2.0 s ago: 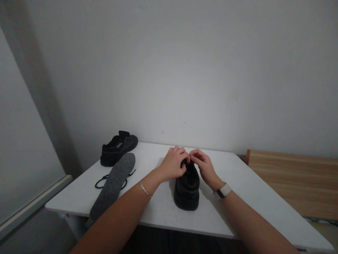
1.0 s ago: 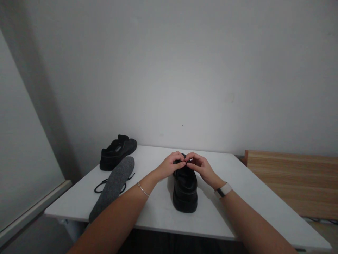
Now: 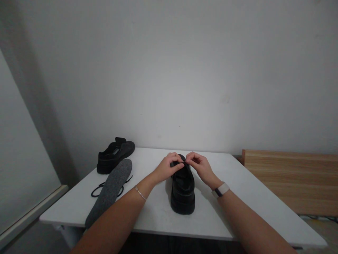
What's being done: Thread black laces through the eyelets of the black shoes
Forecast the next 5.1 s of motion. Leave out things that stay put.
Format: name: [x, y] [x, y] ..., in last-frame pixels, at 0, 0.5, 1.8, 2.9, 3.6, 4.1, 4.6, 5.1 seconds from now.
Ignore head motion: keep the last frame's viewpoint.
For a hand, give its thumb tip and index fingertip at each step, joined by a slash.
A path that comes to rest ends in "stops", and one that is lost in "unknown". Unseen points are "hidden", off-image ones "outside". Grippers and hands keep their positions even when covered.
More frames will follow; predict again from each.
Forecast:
left hand: [185, 165]/[184, 165] [184, 164]/[181, 169] [177, 160]/[175, 161] [174, 154]/[172, 156] [180, 163]/[175, 164] [178, 161]/[175, 162] [178, 157]/[175, 158] [175, 154]/[173, 155]
right hand: [187, 160]/[189, 162] [191, 155]/[189, 162] [188, 159]/[189, 161] [195, 157]/[192, 159] [187, 163]/[189, 164] [188, 160]/[189, 163] [189, 158]/[189, 157] [199, 152]/[197, 151]

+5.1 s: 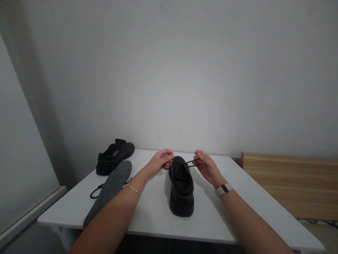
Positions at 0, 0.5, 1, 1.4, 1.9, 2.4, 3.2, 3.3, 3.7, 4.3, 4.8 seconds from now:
left hand: [175, 156]/[172, 157] [170, 155]/[172, 154] [177, 160]/[173, 163] [176, 161]/[172, 163] [174, 162]/[173, 163] [176, 162]/[173, 160] [175, 161]/[173, 161] [175, 160]/[173, 160] [170, 163]/[172, 157] [173, 157]/[171, 158] [176, 163]/[172, 167]
right hand: [198, 154]/[196, 153] [202, 155]/[196, 153] [187, 165]/[186, 165] [186, 164]/[188, 166] [186, 161]/[189, 165] [188, 160]/[189, 161] [188, 160]/[189, 162] [189, 159]/[190, 162] [196, 155]/[197, 153] [189, 165]/[192, 168] [194, 159]/[194, 161]

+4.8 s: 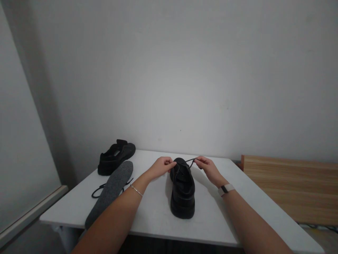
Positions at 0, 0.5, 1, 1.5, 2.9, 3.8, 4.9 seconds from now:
left hand: [177, 164]/[173, 168] [171, 152]/[171, 159] [169, 150]/[168, 158] [178, 163]/[175, 164] [176, 163]/[176, 165] [174, 156]/[174, 158] [175, 159]/[174, 160]
right hand: [195, 160]/[194, 163] [203, 154]/[201, 157] [205, 152]/[200, 154] [189, 165]/[187, 165] [189, 165]/[186, 163] [187, 164]/[186, 166] [196, 159]/[198, 156]

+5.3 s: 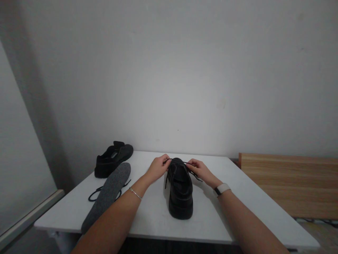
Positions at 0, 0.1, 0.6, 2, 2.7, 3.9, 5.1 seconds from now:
black shoelace: [182, 162] [182, 164] [181, 156] [181, 165] [182, 154] [160, 147] [130, 162]
left hand: [172, 161]/[171, 164] [173, 161]/[172, 164] [165, 150]/[164, 151] [168, 154]/[166, 162] [158, 145]/[158, 148] [160, 145]/[172, 148] [136, 161]/[138, 164]
right hand: [186, 165]/[189, 168] [186, 165]/[189, 168] [196, 155]/[196, 156] [190, 160]/[192, 164] [203, 150]/[202, 153] [169, 136]/[167, 138] [176, 184]/[177, 173]

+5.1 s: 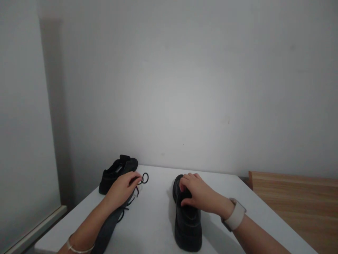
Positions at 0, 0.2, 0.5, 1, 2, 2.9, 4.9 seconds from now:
black shoe: [187, 214] [188, 214] [187, 215] [188, 216] [184, 216] [183, 216] [186, 201]
black shoelace: [140, 183] [138, 198] [116, 203] stops
left hand: [141, 178]/[142, 181] [138, 191]/[137, 194] [154, 192]/[153, 188] [183, 200]/[187, 187] [186, 179]/[183, 183] [184, 178]/[180, 183] [180, 176]/[180, 185]
right hand: [181, 205]/[183, 193] [185, 207]/[185, 187] [187, 208]/[183, 186] [189, 194]/[184, 186] [183, 211]/[183, 206] [185, 208]/[185, 207] [174, 216]/[171, 200]

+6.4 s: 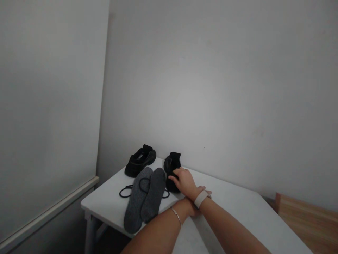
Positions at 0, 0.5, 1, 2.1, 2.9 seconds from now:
black shoe: [173, 172] [166, 172] stops
right hand: [169, 177]/[173, 179] [156, 172]/[161, 174] [190, 177]/[189, 175] [201, 189]/[197, 186] [206, 183]/[203, 185]

